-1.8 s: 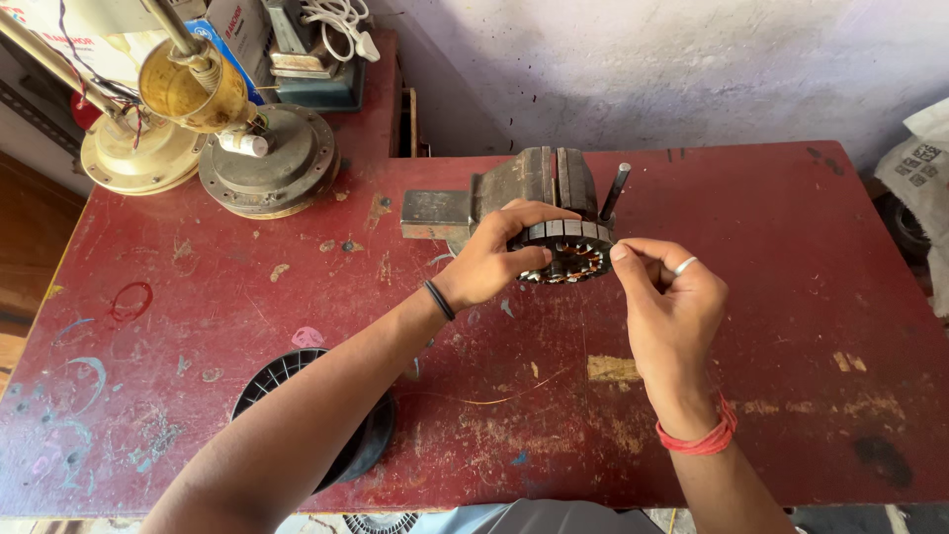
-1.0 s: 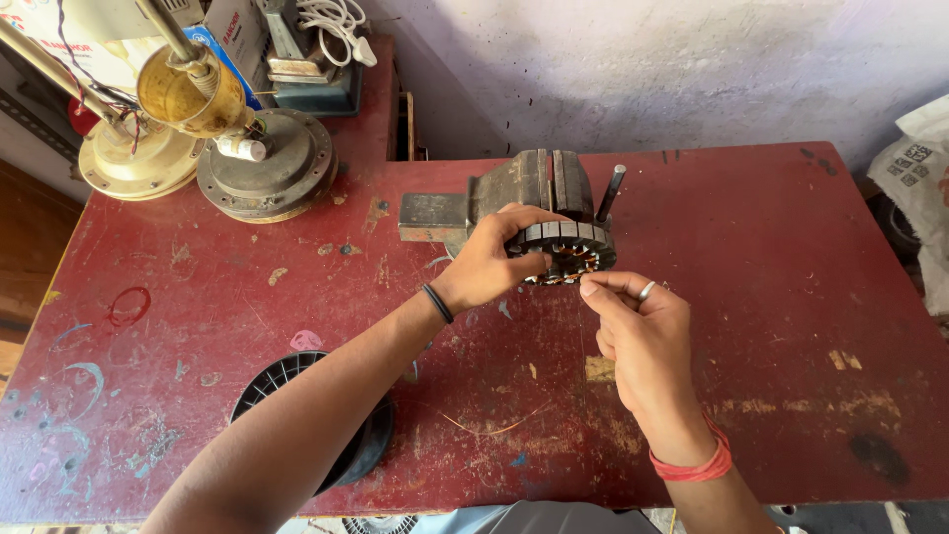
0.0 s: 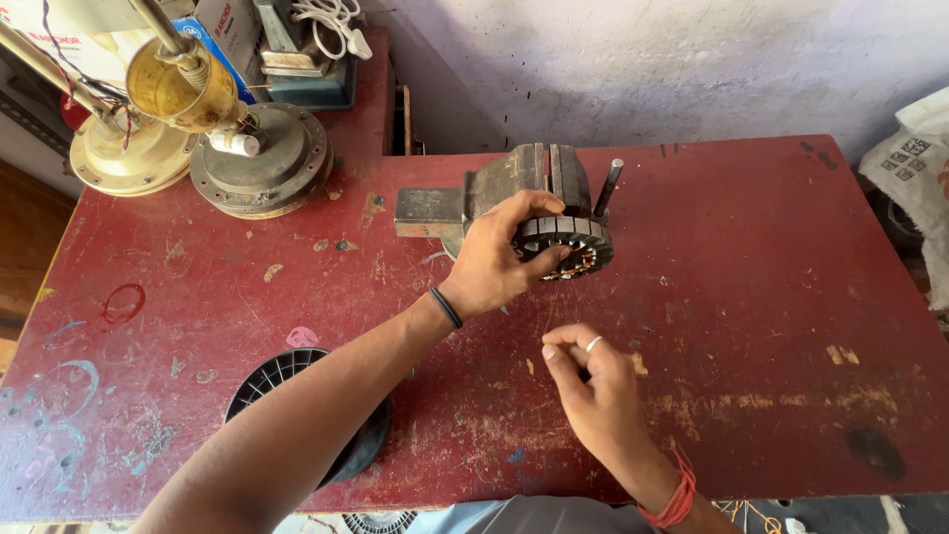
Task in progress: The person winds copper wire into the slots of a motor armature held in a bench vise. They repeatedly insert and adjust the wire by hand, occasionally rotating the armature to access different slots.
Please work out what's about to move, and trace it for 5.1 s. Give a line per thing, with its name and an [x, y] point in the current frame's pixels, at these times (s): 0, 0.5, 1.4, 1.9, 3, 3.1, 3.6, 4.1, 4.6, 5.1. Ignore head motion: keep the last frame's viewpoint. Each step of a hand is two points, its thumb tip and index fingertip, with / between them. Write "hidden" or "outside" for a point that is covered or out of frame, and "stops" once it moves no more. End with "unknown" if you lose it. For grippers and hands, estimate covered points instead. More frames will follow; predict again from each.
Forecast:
thin copper wire: [546, 323] [501, 385] [501, 385] [501, 385] [506, 392] [507, 392] [520, 369] [538, 392] [578, 318] [575, 305]
left hand: [562, 255]/[556, 207] [552, 249]/[555, 197] [555, 248]/[556, 197] [556, 250]/[553, 200] [523, 269]/[555, 224] [522, 269]/[555, 225] [527, 281]/[563, 235] [551, 278]/[574, 254] [557, 258]/[551, 239] [559, 264]/[573, 217]
right hand: [549, 350]/[547, 347] [597, 278]/[636, 226] [571, 251]/[599, 194] [569, 251]/[600, 205] [553, 278]/[555, 271] [553, 278]/[556, 267] [567, 266]/[563, 263] [566, 279]/[562, 276] [604, 257]/[602, 250] [592, 217]/[588, 214]

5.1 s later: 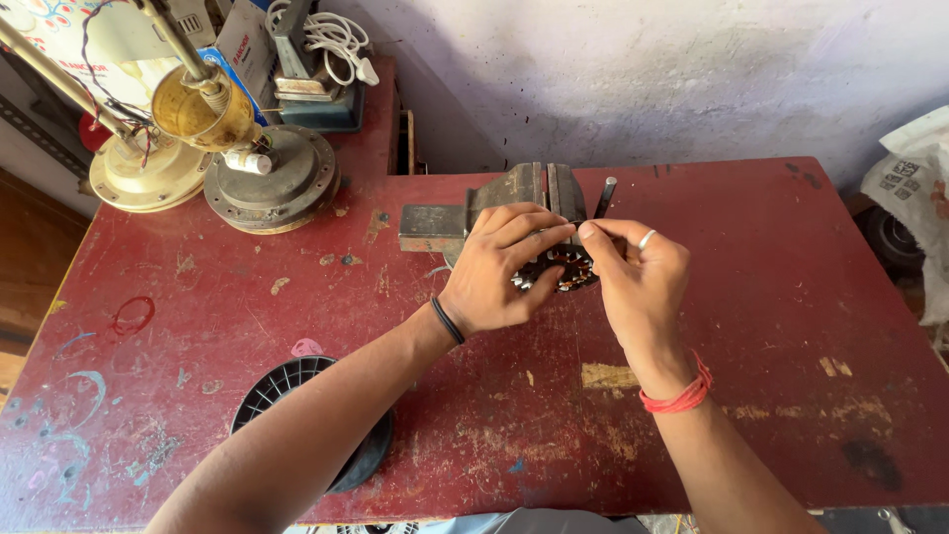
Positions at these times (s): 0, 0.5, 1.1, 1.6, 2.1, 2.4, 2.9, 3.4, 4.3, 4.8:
thin copper wire: [571, 309] [520, 346] [524, 343] [574, 326] [530, 363] [532, 368] [566, 300] [565, 311] [579, 279] [560, 378]
left hand: [556, 273]/[570, 227] [551, 275]/[559, 222] [557, 266]/[563, 222] [545, 267]/[570, 230] [547, 270]/[567, 231] [556, 268]/[563, 232] [568, 260]/[567, 220] [565, 263]/[564, 218] [557, 263]/[557, 221] [558, 285]/[577, 273]
right hand: [588, 228]/[585, 225] [591, 245]/[595, 235] [597, 251]/[595, 250] [599, 255]/[597, 265] [596, 264]/[594, 281] [587, 277]/[586, 292] [575, 308]/[576, 326] [572, 324]/[573, 343] [588, 272]/[581, 270] [576, 301]/[569, 298]

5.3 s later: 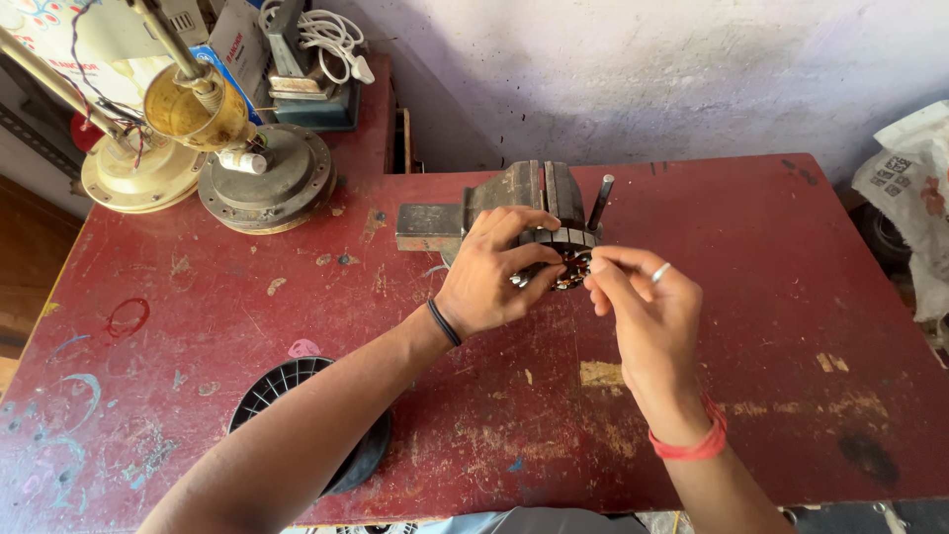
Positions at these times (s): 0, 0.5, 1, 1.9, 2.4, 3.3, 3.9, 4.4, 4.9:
thin copper wire: [586, 273] [573, 232] [570, 255] [575, 254] [578, 241] [589, 234] [595, 232] [590, 228] [570, 267]
left hand: [557, 273]/[552, 262] [553, 267]/[563, 231] [547, 270]/[554, 226] [546, 263]/[555, 229] [546, 266]/[558, 211] [547, 270]/[559, 222] [548, 269]/[555, 222] [545, 271]/[553, 234] [548, 271]/[556, 220]
right hand: [599, 267]/[594, 256] [583, 230]/[585, 218] [574, 258]/[577, 249] [578, 260]/[580, 250] [579, 248]/[585, 237] [591, 239]/[600, 226] [595, 236]/[605, 228] [590, 231]/[601, 222] [575, 272]/[588, 260]

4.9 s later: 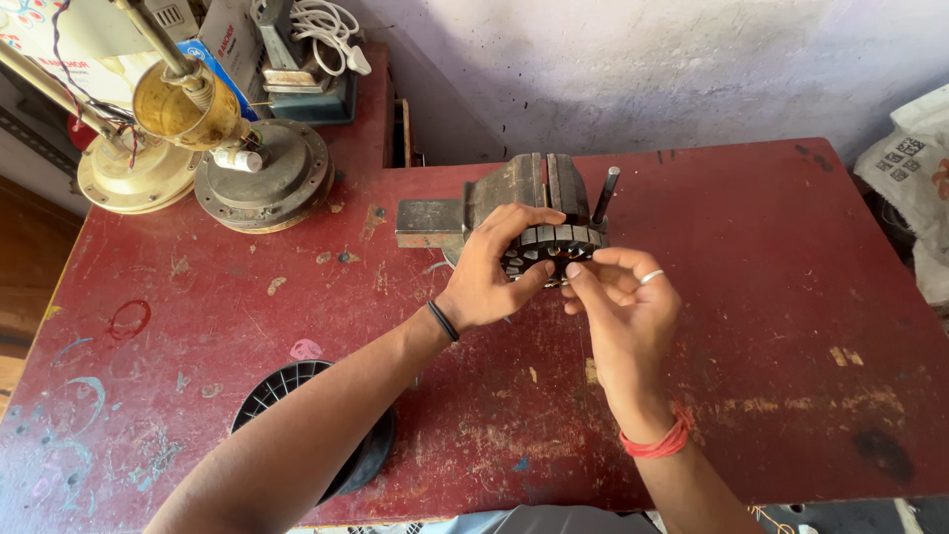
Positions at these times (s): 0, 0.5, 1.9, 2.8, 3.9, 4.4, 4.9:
thin copper wire: [572, 266] [573, 261] [529, 333] [582, 288] [517, 353] stops
left hand: [549, 269]/[558, 216] [545, 266]/[554, 226] [542, 267]/[547, 222] [553, 267]/[553, 231] [549, 265]/[550, 235] [558, 261]/[559, 233] [540, 266]/[553, 219]
right hand: [577, 270]/[591, 257] [582, 262]/[577, 258] [577, 270]/[579, 266] [587, 294]/[585, 288] [584, 258]/[630, 193] [575, 257]/[594, 205] [651, 210]/[648, 189]

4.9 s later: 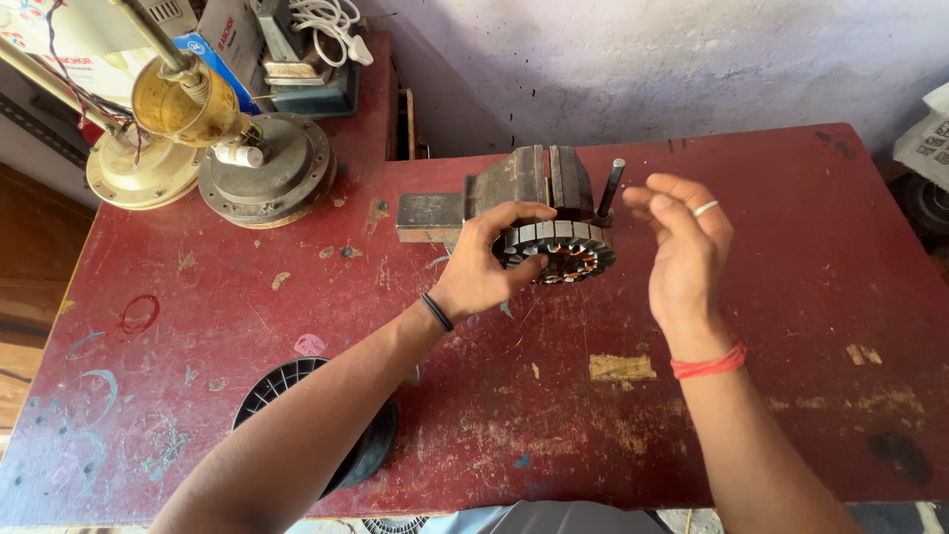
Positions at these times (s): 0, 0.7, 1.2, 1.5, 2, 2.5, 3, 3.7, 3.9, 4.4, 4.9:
grey metal bench vise: [515, 188] [515, 188] [533, 195] [537, 195] [531, 199] [527, 184] [523, 185] [526, 181] [523, 181] [518, 183] [517, 190]
left hand: [538, 263]/[552, 214] [524, 253]/[538, 210] [566, 144]/[544, 110] [577, 158]/[549, 162] [572, 155]/[550, 159] [560, 296]/[571, 213] [552, 277]/[561, 245] [546, 274]/[546, 246] [544, 271]/[543, 246] [565, 270]/[548, 231] [559, 273]/[540, 245]
right hand: [655, 204]/[652, 182] [607, 155]/[607, 147] [578, 173]/[612, 157] [565, 182]/[614, 158] [583, 167]/[616, 166] [575, 166]/[611, 162] [577, 172]/[613, 164] [562, 220]/[612, 168] [566, 227]/[611, 176] [560, 224]/[606, 152] [555, 224]/[613, 167]

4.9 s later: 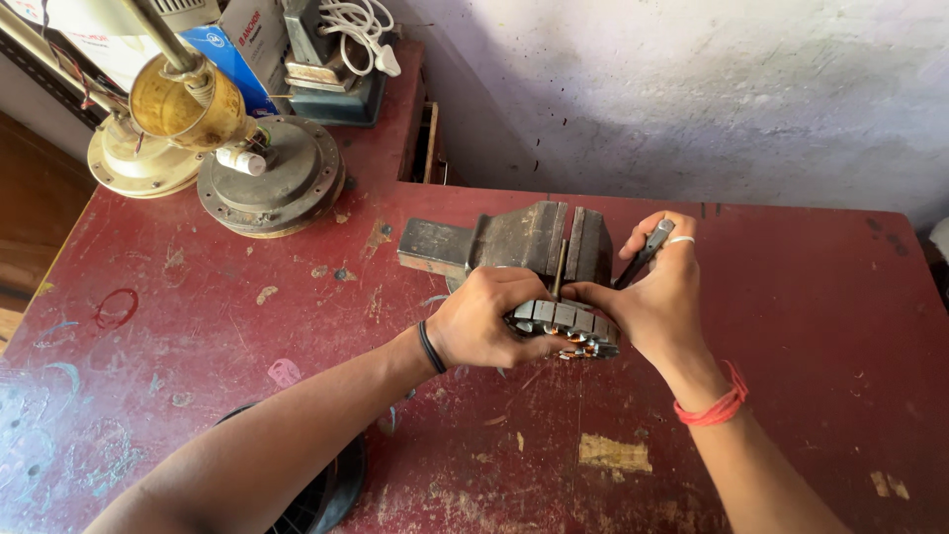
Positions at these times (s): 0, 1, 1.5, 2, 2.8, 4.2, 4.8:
round slotted motor armature: [562, 326] [530, 313] [472, 261] [470, 242] stops
grey metal bench vise: [529, 243] [540, 243] [565, 254] [560, 259] [547, 263] [565, 273] [571, 269]
left hand: [561, 349]/[544, 312] [527, 338]/[518, 291] [462, 268]/[471, 197] [385, 209]/[403, 189] [557, 339]/[522, 348] [569, 309]/[524, 294] [568, 311]/[525, 294]
right hand: [566, 287]/[641, 236] [554, 280]/[637, 251] [593, 328]/[574, 317] [568, 330]/[566, 313] [587, 306]/[572, 284] [501, 267]/[542, 255] [518, 253]/[540, 255]

